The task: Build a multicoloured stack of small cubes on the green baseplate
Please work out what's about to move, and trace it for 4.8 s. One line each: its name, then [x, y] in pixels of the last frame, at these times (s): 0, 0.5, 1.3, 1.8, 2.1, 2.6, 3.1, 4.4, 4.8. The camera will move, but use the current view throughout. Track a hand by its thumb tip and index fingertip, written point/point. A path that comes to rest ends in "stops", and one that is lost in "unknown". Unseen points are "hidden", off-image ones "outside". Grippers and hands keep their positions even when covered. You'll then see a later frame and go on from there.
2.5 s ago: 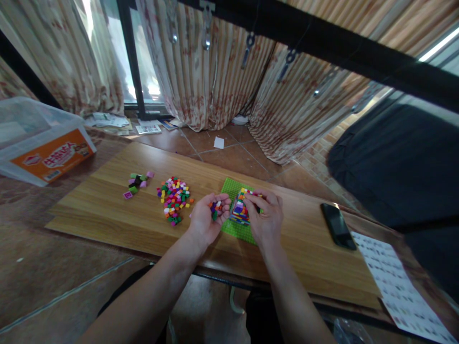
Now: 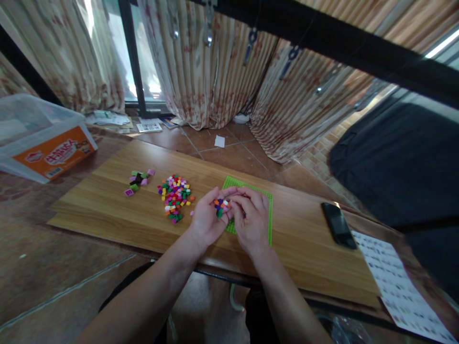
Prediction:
left hand: [220, 190]/[235, 188] [217, 189]/[231, 189] [215, 190]/[226, 191] [215, 190]/[226, 192] [214, 190]/[226, 192] [214, 190]/[225, 191] [215, 191]/[226, 191] [214, 186]/[227, 185] [217, 185]/[235, 183]
right hand: [234, 202]/[229, 200] [265, 196]/[261, 194] [249, 198]/[245, 199] [252, 198]/[249, 196] [250, 197]/[246, 196] [250, 200]/[245, 198] [251, 199]/[246, 193] [268, 198]/[263, 194] [231, 208]/[227, 198]

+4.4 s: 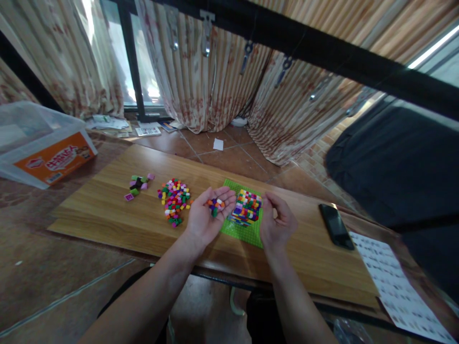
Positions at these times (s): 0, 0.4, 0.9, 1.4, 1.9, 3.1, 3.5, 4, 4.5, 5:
handful of small coloured cubes: [215, 206] [219, 206] [219, 209] [210, 205] [210, 207] [211, 207] [211, 207] [210, 211] [194, 283] outside
small white cube: [219, 202] [224, 202] [225, 205] [266, 197] [248, 200] hidden hidden hidden hidden hidden
left hand: [214, 190]/[226, 189] [216, 189]/[234, 186] [218, 191]/[235, 189] [208, 189]/[220, 188] [208, 190]/[220, 190] [209, 189]/[220, 189] [209, 190]/[220, 190] [212, 198]/[219, 197] [207, 263]/[209, 262] [225, 339]/[233, 316]
right hand: [266, 201]/[262, 196] [231, 211]/[227, 201] [226, 209]/[224, 202] [266, 200]/[263, 198] [251, 201]/[248, 200] [252, 196]/[253, 190] [249, 197]/[249, 191] [270, 199]/[259, 197] [272, 216]/[263, 214] [257, 258]/[255, 242]

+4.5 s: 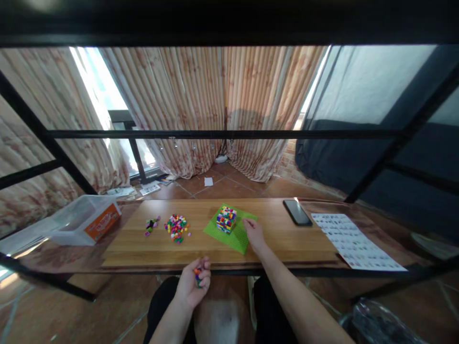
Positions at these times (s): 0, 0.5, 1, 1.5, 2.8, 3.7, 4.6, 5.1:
handful of small coloured cubes: [198, 276] [210, 299] [207, 289] [189, 302] [213, 267] [225, 276] [222, 283] [222, 282]
green baseplate with multicoloured cube stack: [229, 225] [231, 225] [235, 230] [235, 233] [228, 235] stops
left hand: [204, 262]/[205, 260] [212, 285]/[216, 273] [199, 272]/[208, 258] [186, 277]/[196, 269] [216, 255]/[222, 256] [223, 261]/[233, 260] [230, 267]/[231, 273] [230, 267]/[232, 272]
right hand: [244, 219]/[240, 221] [243, 254]/[240, 243] [249, 257]/[245, 250] [238, 256]/[242, 243] [249, 254]/[243, 251] [232, 273]/[228, 269] [232, 270]/[230, 271] [238, 230]/[236, 231]

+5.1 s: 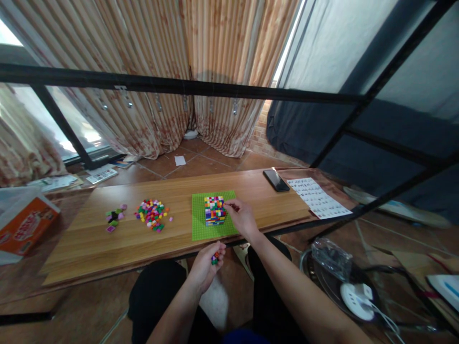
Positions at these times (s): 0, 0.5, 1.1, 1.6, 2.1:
left hand: [222, 243]/[224, 247] [223, 244]/[226, 247] [223, 245]/[225, 247] [219, 242]/[223, 246] [207, 233]/[224, 234]
right hand: [225, 205]/[223, 206] [226, 205]/[223, 207] [221, 202]/[224, 205] [220, 202]/[223, 205] [233, 238]/[229, 238]

